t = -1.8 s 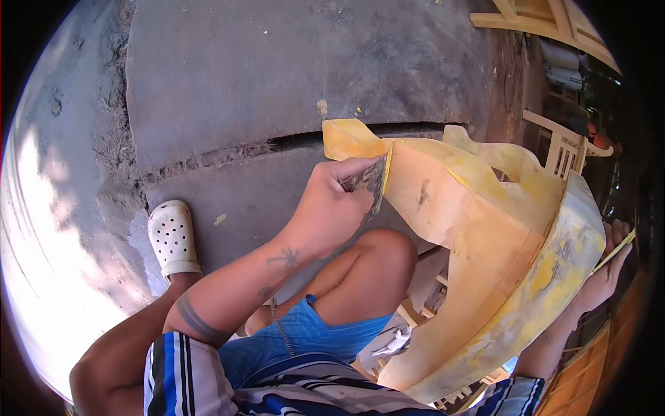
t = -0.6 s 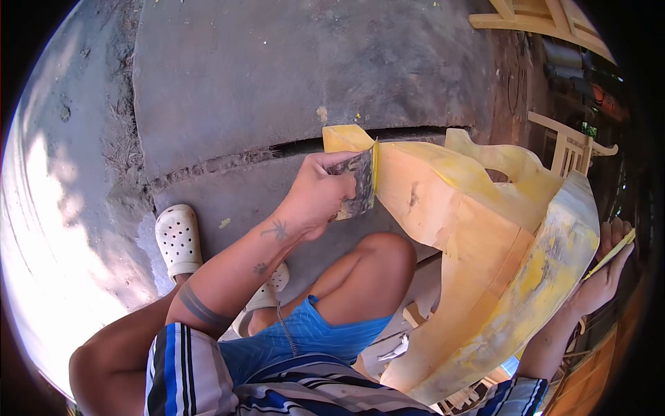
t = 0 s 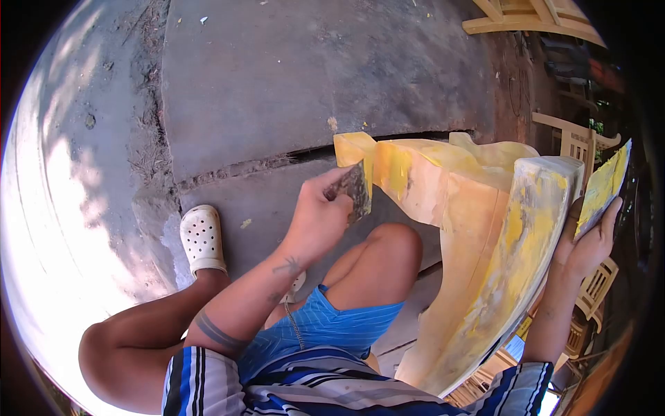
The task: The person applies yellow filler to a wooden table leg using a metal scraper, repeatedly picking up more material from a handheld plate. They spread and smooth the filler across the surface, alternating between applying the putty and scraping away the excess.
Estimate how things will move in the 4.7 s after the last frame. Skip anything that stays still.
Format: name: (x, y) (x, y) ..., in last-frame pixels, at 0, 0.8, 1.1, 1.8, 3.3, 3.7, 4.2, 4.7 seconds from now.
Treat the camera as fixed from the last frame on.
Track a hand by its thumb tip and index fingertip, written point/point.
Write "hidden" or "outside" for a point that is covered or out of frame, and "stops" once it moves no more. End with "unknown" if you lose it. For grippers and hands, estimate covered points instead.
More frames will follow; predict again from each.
metal scraper blade: (352, 189) (415, 238) (349, 189) (380, 228) (350, 192) (367, 191) (370, 169) (376, 183)
metal plate with yellow filler: (604, 188) (605, 194) (612, 193) (609, 203) (611, 200) stops
left hand: (349, 207)/(366, 176) (404, 259)/(426, 220) (342, 193)/(356, 172) (367, 239)/(393, 207) (343, 207)/(358, 175) (359, 207)/(379, 169) (366, 183)/(385, 152) (367, 205)/(394, 159)

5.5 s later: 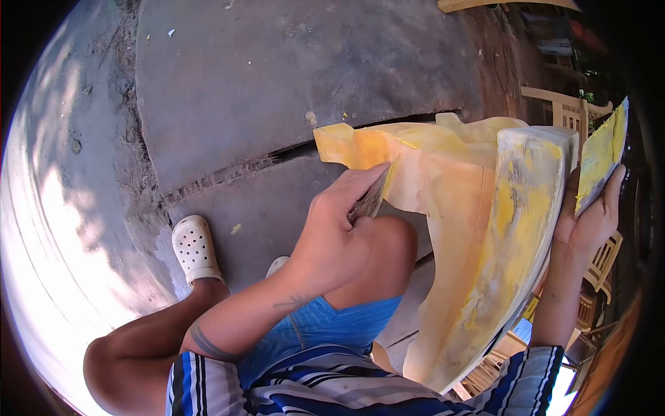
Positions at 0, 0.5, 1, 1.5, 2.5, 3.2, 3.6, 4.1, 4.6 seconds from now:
metal scraper blade: (371, 198) (391, 209) (355, 193) (390, 179) (332, 167) (384, 221) (354, 186) (346, 192) (379, 206)
metal plate with yellow filler: (602, 156) (595, 152) (602, 157) (606, 165) (604, 153) (610, 156) (609, 158) (610, 180) (599, 194)
left hand: (355, 219)/(385, 165) (363, 231)/(413, 178) (342, 215)/(368, 165) (368, 205)/(397, 152) (326, 190)/(351, 146) (381, 261)/(402, 231) (347, 204)/(364, 167) (342, 213)/(352, 175) (370, 232)/(378, 188)
right hand: (619, 172)/(606, 144) (616, 170)/(601, 138) (619, 174)/(607, 146) (622, 176)/(608, 146) (617, 170)/(604, 146) (616, 170)/(600, 145) (615, 173)/(603, 152) (611, 179)/(608, 153) (630, 169)/(590, 151)

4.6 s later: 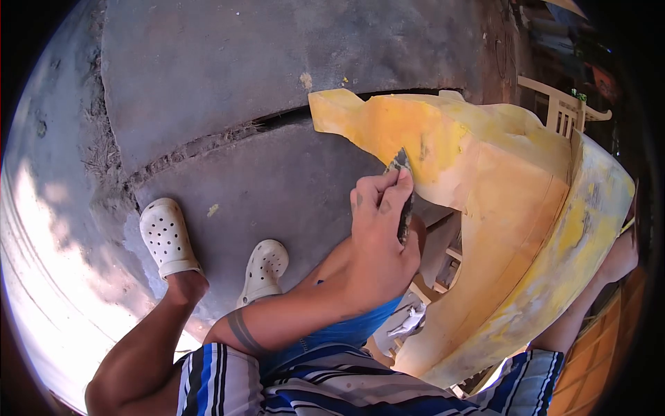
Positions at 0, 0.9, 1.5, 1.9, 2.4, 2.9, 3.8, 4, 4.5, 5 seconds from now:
metal scraper blade: (404, 194) (393, 193) hidden hidden hidden hidden (102, 61) hidden (304, 207) (471, 138)
metal plate with yellow filler: (630, 222) (625, 229) (629, 159) hidden hidden (582, 336) (517, 335) (451, 235) (391, 201) (324, 223)

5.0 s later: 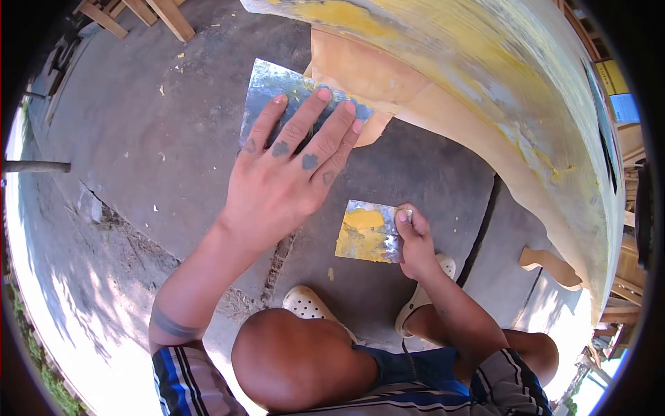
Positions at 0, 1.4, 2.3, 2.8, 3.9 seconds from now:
metal scraper blade: (294, 109) (268, 127) (305, 104) (310, 91) (309, 140)
metal plate with yellow filler: (369, 232) (359, 240) stops
left hand: (321, 159)/(354, 124) (285, 168)/(323, 136) (307, 156)/(335, 97) (314, 147)/(375, 115) (332, 185)/(360, 150)
right hand: (400, 209)/(392, 221) (383, 216)/(376, 228) (377, 218)/(371, 229) (378, 214)/(374, 224) (374, 223)/(370, 232)

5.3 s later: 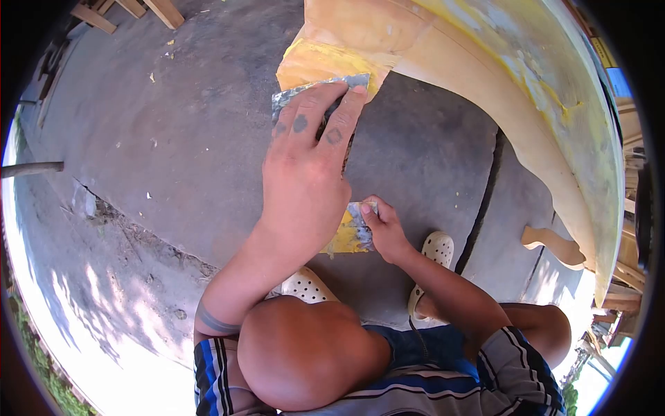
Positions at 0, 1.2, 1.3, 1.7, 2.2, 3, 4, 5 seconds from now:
metal scraper blade: (320, 106) (313, 126) (297, 123) (274, 130) (298, 144) (308, 130) (286, 234) (264, 268)
metal plate with yellow filler: (351, 229) (346, 228) (346, 227) (347, 227) (347, 230) (352, 238) (336, 160) (341, 185)
left hand: (326, 147)/(357, 90) (328, 167)/(349, 127) (318, 164)/(341, 122) (289, 160)/(317, 135) (317, 174)/(334, 154) (319, 149)/(295, 101) (256, 258)/(292, 220) (238, 291)/(277, 250)
right hand: (362, 204)/(359, 215) (362, 206)/(360, 215) (364, 204)/(361, 212) (364, 203)/(361, 212) (363, 208)/(361, 217) (364, 215)/(364, 225) (393, 127)/(370, 139) (379, 149)/(368, 164)

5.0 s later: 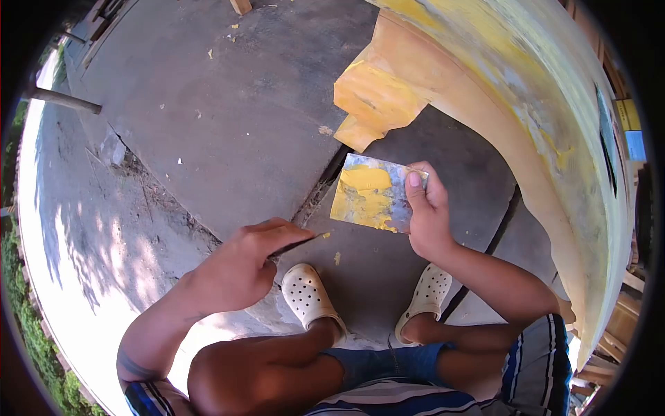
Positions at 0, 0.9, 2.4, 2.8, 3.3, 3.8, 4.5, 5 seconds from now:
metal scraper blade: (296, 244) (393, 157) (405, 180) (372, 179) (367, 157) (386, 162) (391, 154) (346, 153)
metal plate with yellow filler: (374, 193) (456, 246) hidden (452, 243) (451, 244) (455, 245) (454, 247) (453, 241)
left hand: (266, 260)/(312, 232) (398, 182)/(379, 134) (398, 202)/(387, 146) (379, 202)/(362, 149) (378, 189)/(361, 138) (374, 185)/(373, 121) (389, 179)/(384, 124) (350, 179)/(348, 124)
right hand: (412, 171)/(400, 181) (472, 228)/(468, 235) (463, 226)/(458, 232) (466, 226)/(460, 232) (467, 228)/(460, 234) (471, 231)/(464, 236) (469, 230)/(463, 236) (470, 225)/(463, 230)

